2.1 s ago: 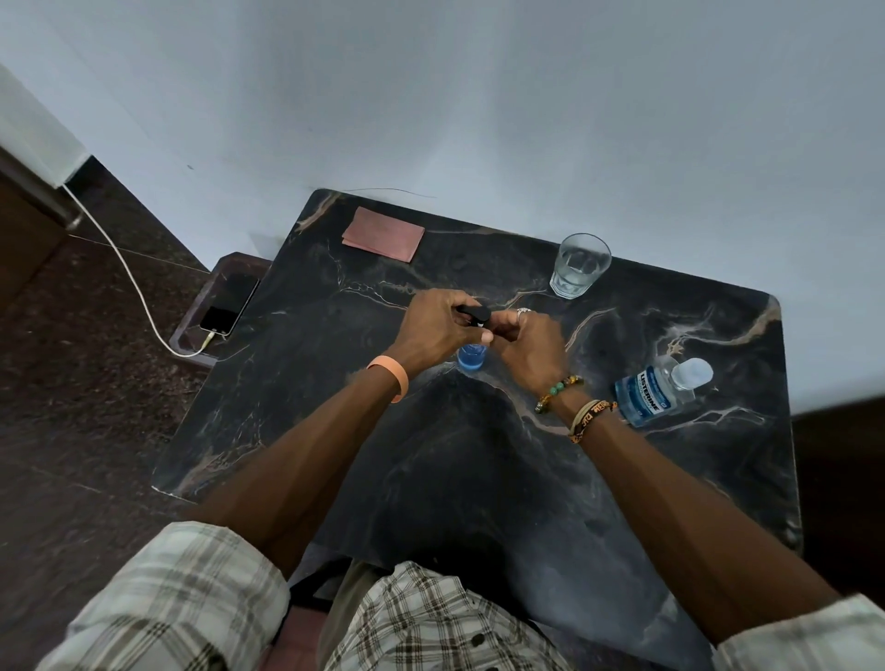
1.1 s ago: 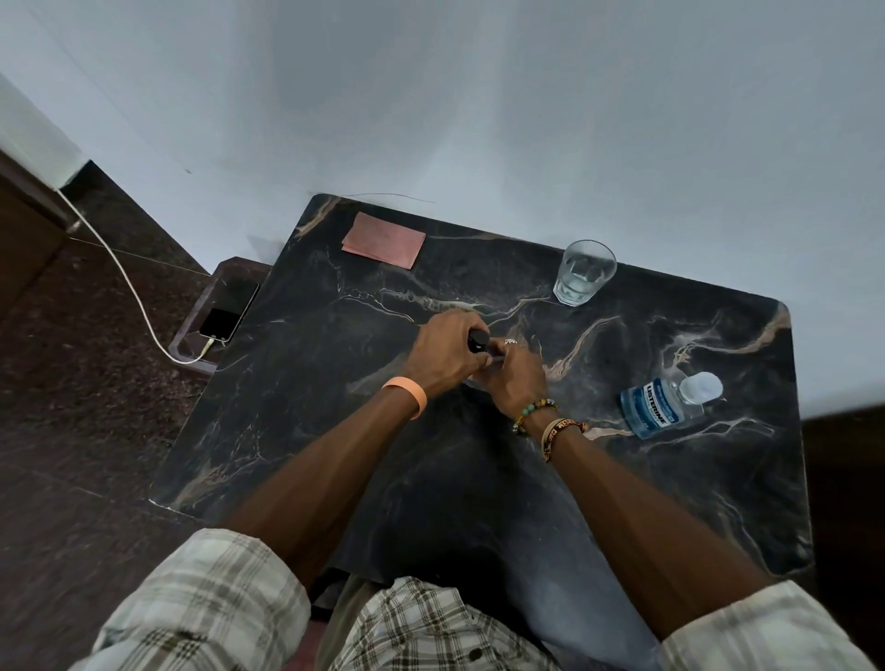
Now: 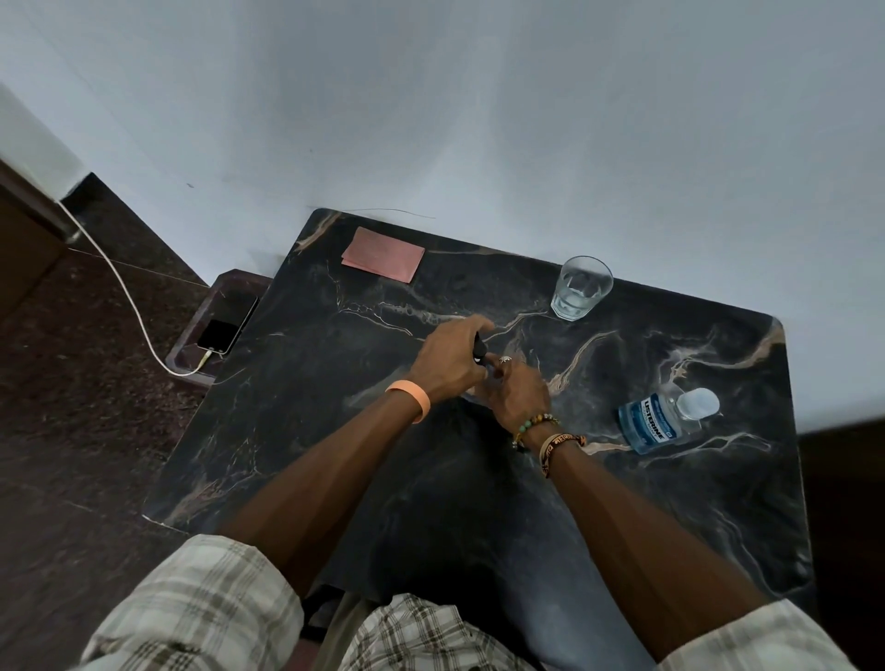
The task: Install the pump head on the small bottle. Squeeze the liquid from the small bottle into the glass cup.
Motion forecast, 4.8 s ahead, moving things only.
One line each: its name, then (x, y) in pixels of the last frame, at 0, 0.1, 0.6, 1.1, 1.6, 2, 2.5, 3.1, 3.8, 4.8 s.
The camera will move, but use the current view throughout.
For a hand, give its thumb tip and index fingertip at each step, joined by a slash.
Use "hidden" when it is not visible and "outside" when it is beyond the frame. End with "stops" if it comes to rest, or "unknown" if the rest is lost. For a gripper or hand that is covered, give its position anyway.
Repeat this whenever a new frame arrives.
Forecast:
left hand: (488, 370)/(487, 324) (490, 376)/(483, 317) (489, 372)/(485, 329) (489, 371)/(483, 336) (487, 373)/(482, 338) (490, 371)/(482, 356) (487, 373)/(476, 360) (486, 371)/(483, 360) (454, 373)/(469, 330) (565, 301)/(565, 275)
right hand: (479, 378)/(481, 358) (477, 379)/(482, 360) (478, 376)/(482, 362) (478, 376)/(482, 362) (478, 376)/(483, 362) (479, 376)/(483, 374) (472, 379)/(481, 370) (469, 378)/(479, 375) (488, 387)/(505, 346) (561, 299)/(601, 274)

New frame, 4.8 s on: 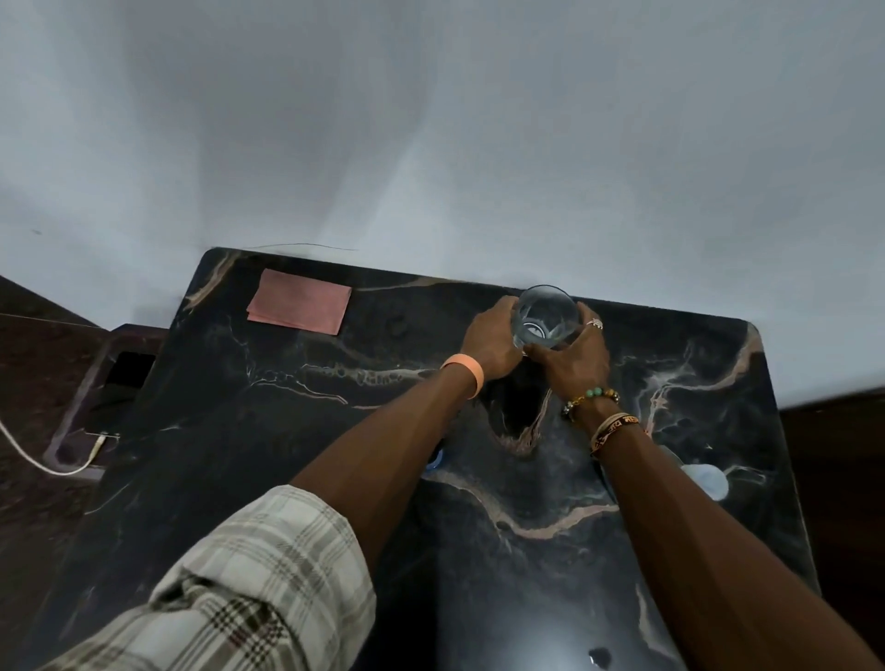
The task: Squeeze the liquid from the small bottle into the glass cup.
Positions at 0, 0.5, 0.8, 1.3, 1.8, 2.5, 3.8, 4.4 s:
clear glass cup: (545, 318) (528, 310) (452, 291) (229, 432) (267, 469) (276, 468) (278, 514) (278, 514)
left hand: (525, 344)/(521, 310) (511, 340)/(500, 285) (453, 316)/(424, 258) (287, 437)/(234, 386) (314, 466)/(274, 422) (325, 472)/(285, 427) (347, 481)/(289, 395) (422, 485)/(435, 442)
right hand: (521, 343)/(563, 306) (496, 334)/(557, 290) (428, 319)/(475, 259) (243, 447)/(279, 368) (279, 484)/(298, 417) (285, 487)/(309, 421) (342, 440)/(364, 374) (415, 487)/(431, 457)

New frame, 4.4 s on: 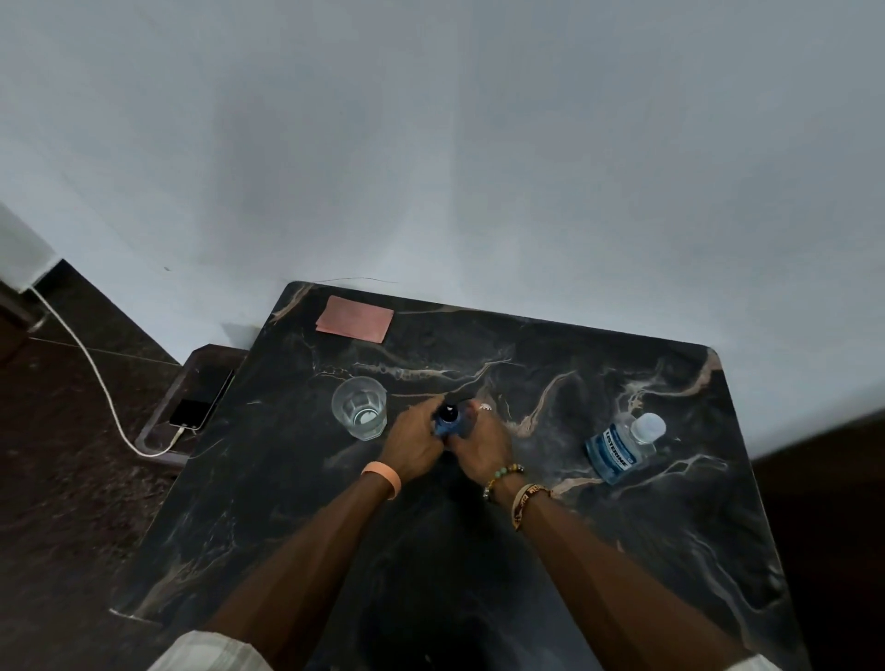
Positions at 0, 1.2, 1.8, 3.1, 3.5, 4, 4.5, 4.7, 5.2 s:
small bottle of blue liquid: (449, 425) (469, 381) (444, 392) (409, 476) (390, 430) hidden hidden hidden hidden
black pump head: (449, 407) (474, 341) (447, 349) (375, 401) (377, 392) (372, 398) (368, 403) (370, 400) (373, 396)
left hand: (445, 434)/(456, 404) (460, 414)/(438, 372) (404, 413)/(354, 372) (384, 413)/(351, 390) (383, 415)/(333, 392) stops
right hand: (440, 432)/(452, 414) (458, 369)/(492, 326) (428, 391)/(461, 323) (369, 455)/(367, 369) (379, 438)/(372, 360) (392, 438)/(365, 369) (388, 442)/(355, 385) (390, 443)/(361, 380) (390, 438)/(365, 374)

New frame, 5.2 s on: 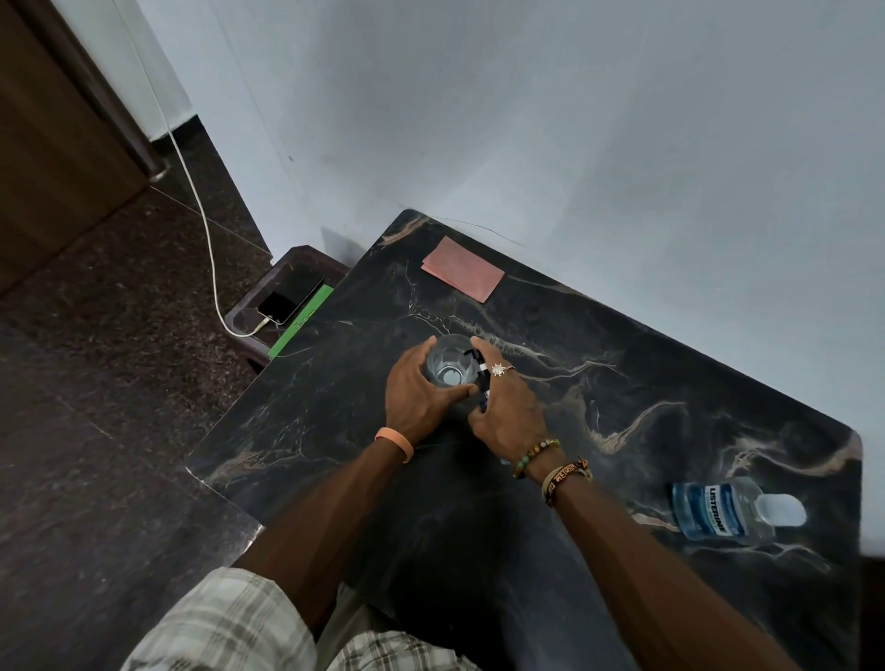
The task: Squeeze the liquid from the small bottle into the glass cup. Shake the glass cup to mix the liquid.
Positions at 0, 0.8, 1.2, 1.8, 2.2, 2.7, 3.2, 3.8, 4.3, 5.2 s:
small bottle of blue liquid: hidden (488, 423) (490, 428) (493, 435) (481, 404) (529, 411) (587, 484) stops
black pump head: (480, 365) (480, 382) (480, 392) (482, 376) (479, 364) (536, 384) (607, 476) (615, 484) stops
clear glass cup: (452, 362) (454, 379) (458, 380) (455, 374) (451, 364) (451, 366) (451, 366) (451, 366) (451, 366) (448, 386)
left hand: (475, 385)/(431, 342) (478, 408)/(439, 353) (478, 409)/(440, 351) (479, 398)/(441, 347) (474, 388)/(438, 341) (476, 419)/(491, 379) (553, 491)/(578, 479) (539, 454)/(555, 436) (425, 397)/(405, 341) (448, 400)/(438, 365)
right hand: (478, 411)/(475, 338) (485, 423)/(478, 353) (483, 430)/(471, 363) (468, 415)/(478, 342) (461, 405)/(485, 330) (503, 410)/(555, 346) (564, 484)/(615, 436) (590, 474)/(681, 430) (444, 415)/(495, 351) (434, 413)/(465, 372)

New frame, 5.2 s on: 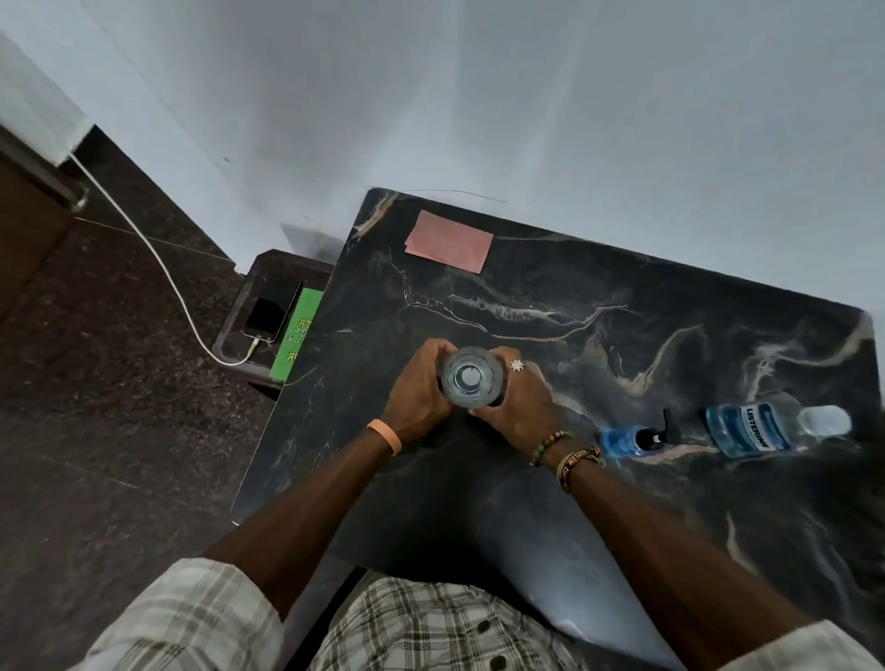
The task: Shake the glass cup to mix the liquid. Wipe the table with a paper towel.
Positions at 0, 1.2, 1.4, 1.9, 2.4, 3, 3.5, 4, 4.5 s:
clear glass cup: (472, 376) (565, 289) (607, 265) (640, 261) (636, 268) stops
left hand: (476, 391)/(456, 358) (575, 314)/(563, 270) (614, 298)/(600, 251) (645, 287)/(629, 248) (626, 294)/(604, 237) (580, 298)/(594, 274) (642, 330)/(659, 317) (758, 387)/(771, 371) (634, 379)/(655, 383)
right hand: (465, 408)/(487, 360) (548, 308)/(567, 283) (581, 289)/(615, 253) (618, 289)/(655, 255) (625, 296)/(679, 245) (672, 328)/(668, 285) (730, 352)/(712, 316) outside/(877, 344) (735, 442)/(720, 401)

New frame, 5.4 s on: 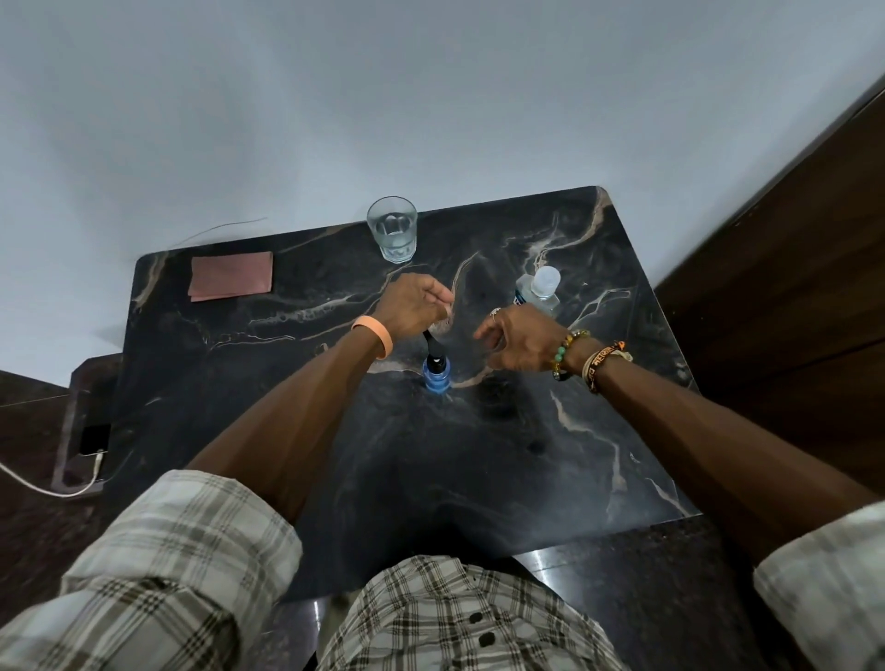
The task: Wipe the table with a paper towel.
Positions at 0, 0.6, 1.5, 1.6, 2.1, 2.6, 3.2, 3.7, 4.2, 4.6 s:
small bottle of blue liquid: (437, 376) (437, 376) (426, 366) (410, 353) (322, 292) (303, 247) stops
black pump head: (434, 353) (434, 353) (418, 346) (405, 329) (304, 270) (286, 214) stops
left hand: (444, 314)/(449, 305) (403, 324)/(418, 321) (425, 386)/(412, 367) (409, 373)/(396, 356) (321, 304)/(308, 288) (291, 259)/(290, 241) (276, 262)/(287, 237) (278, 270)/(289, 234) (264, 270)/(263, 241) (288, 263)/(275, 252)
right hand: (491, 361)/(478, 337) (476, 371)/(464, 340) (416, 386)/(425, 363) (401, 374)/(410, 355) (310, 308)/(314, 290) (292, 259)/(300, 242) (284, 251)/(294, 235) (298, 257)/(308, 243) (302, 263)/(322, 223) (323, 258)/(341, 212)

